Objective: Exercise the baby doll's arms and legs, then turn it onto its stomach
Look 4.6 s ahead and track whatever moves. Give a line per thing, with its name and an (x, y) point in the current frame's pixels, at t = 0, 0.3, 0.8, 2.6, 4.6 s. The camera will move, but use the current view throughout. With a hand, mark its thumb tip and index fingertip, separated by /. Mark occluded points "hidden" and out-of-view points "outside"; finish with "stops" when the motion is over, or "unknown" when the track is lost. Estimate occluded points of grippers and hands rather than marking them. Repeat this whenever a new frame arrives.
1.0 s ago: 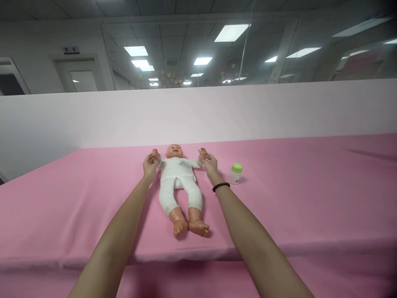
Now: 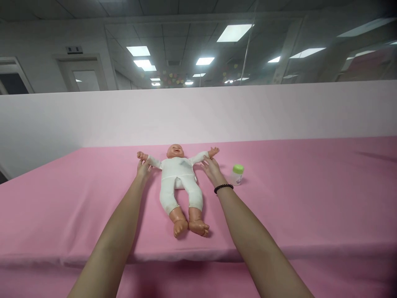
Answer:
left hand: (152, 160)/(149, 158) (165, 173)/(166, 163) (150, 162)/(147, 161) (149, 162)/(145, 162) (154, 159)/(151, 155)
right hand: (203, 158)/(205, 156) (191, 172)/(187, 163) (206, 157)/(208, 158) (210, 158)/(212, 157) (203, 155)/(207, 153)

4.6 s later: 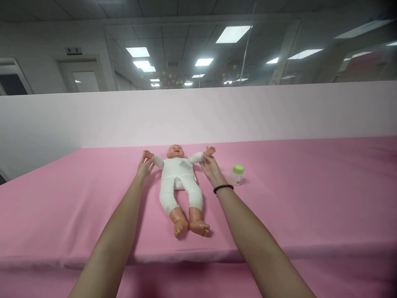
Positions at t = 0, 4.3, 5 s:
left hand: (154, 159)/(150, 156) (140, 165)/(137, 167) (140, 166)/(137, 169)
right hand: (203, 155)/(206, 153) (216, 163)/(219, 164) (216, 163)/(219, 165)

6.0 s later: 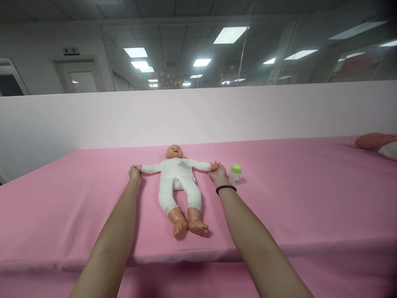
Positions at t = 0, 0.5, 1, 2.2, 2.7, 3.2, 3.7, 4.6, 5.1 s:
left hand: (138, 167)/(137, 168) (139, 166)/(138, 167) (141, 170)/(138, 168) (141, 165)/(136, 161) (142, 163)/(138, 161) (140, 162)/(138, 162) (137, 161)/(139, 159) (147, 153)/(145, 151) (156, 162)/(156, 163)
right hand: (215, 164)/(219, 167) (215, 164)/(218, 164) (214, 163)/(219, 166) (215, 162)/(216, 157) (213, 159)/(213, 156) (217, 160)/(216, 159) (217, 158)/(217, 159) (210, 151)/(211, 150) (196, 160)/(194, 161)

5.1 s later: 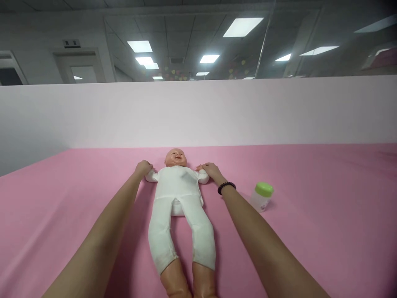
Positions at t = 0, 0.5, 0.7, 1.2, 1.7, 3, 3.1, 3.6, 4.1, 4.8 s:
right hand: (202, 167)/(199, 169) (206, 160)/(206, 159) (213, 184)/(212, 182) (214, 193)/(211, 192) (202, 163)/(199, 163) (213, 167)/(217, 159) (212, 160)/(215, 155) (206, 162)/(208, 158) (216, 201)/(212, 207) (203, 164)/(200, 165)

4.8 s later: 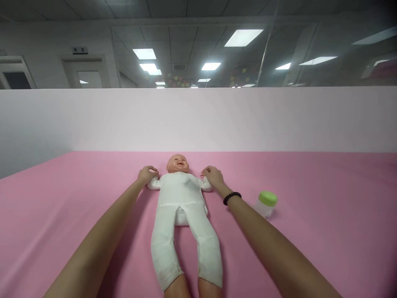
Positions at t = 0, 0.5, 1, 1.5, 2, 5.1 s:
left hand: (157, 173)/(157, 170) (147, 171)/(144, 168) (134, 176)/(134, 175) (163, 205)/(150, 206) (159, 275)/(151, 266) (155, 222)/(154, 225)

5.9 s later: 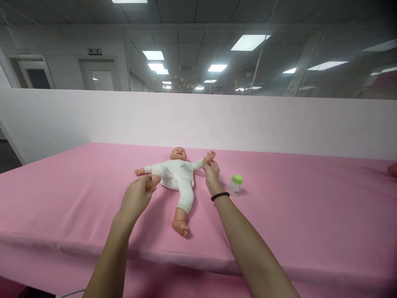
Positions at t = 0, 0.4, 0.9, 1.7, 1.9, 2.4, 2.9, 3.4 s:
left hand: (153, 187)/(153, 189) (162, 187)/(161, 190) (158, 183)/(157, 185) (148, 204)/(147, 206) (163, 179)/(163, 183) (150, 229)/(152, 215) (146, 166)/(138, 168) (152, 160)/(146, 159)
right hand: (203, 161)/(207, 157) (194, 163)/(196, 157) (202, 161)/(204, 157) (209, 163)/(210, 159) (189, 165)/(191, 158) (213, 169)/(222, 168) (185, 191)/(191, 193) (187, 223)/(194, 215)

